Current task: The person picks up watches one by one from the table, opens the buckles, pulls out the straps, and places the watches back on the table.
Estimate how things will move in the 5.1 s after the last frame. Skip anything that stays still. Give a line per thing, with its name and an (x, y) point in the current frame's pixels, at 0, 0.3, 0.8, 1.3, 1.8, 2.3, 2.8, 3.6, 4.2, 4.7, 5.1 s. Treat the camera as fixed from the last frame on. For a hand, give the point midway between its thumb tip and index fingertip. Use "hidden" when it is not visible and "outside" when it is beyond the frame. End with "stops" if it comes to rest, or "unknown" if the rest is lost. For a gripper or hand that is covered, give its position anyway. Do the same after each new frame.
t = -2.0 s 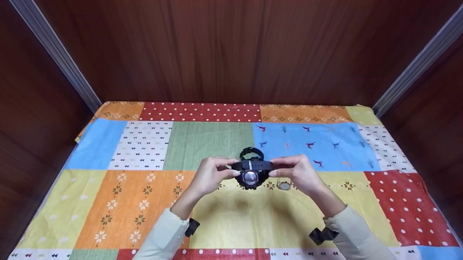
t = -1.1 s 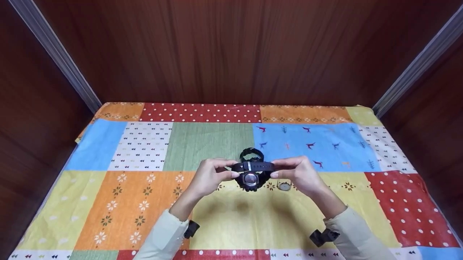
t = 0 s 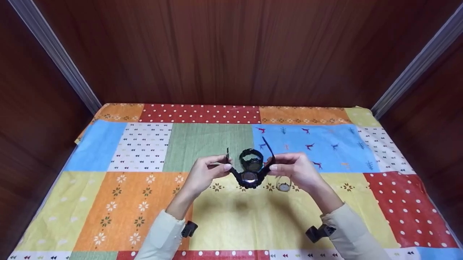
black digital wristwatch: (250, 179) (246, 180) (236, 183) (225, 188) (220, 191) (219, 189) stops
left hand: (235, 161) (232, 160) (224, 161) (215, 168) (212, 171) (211, 171) (211, 170) (217, 157) (237, 155) (246, 157) (244, 158)
right hand: (272, 162) (267, 163) (256, 166) (244, 172) (238, 176) (237, 176) (239, 176) (258, 163) (268, 158) stops

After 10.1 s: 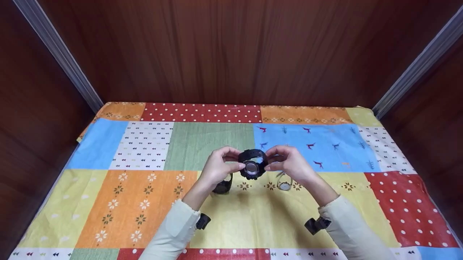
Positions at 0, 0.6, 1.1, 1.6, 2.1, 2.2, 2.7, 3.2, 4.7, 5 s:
left hand: (247, 159) (250, 160) (251, 159) (258, 156) (257, 158) (257, 158) (254, 159) (252, 158) stops

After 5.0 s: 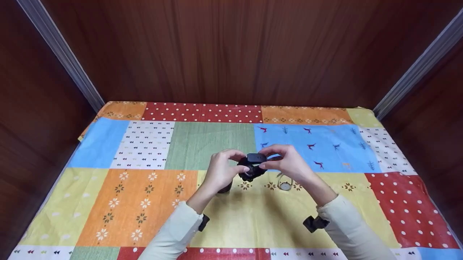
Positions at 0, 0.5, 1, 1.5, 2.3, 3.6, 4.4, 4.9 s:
right hand: (262, 158) (259, 158) (260, 158) (266, 157) (271, 156) (273, 157) (271, 157) (269, 156)

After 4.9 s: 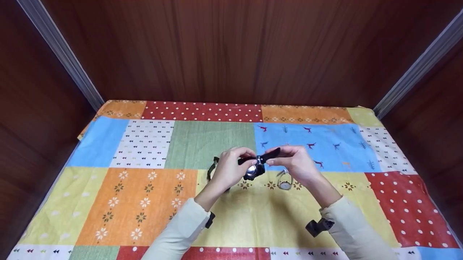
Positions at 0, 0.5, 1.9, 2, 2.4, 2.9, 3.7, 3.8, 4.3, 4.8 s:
right hand: (269, 155) (266, 155) (265, 154) (266, 154) (267, 153) (267, 152) (265, 152) (265, 154) (262, 161) (262, 163)

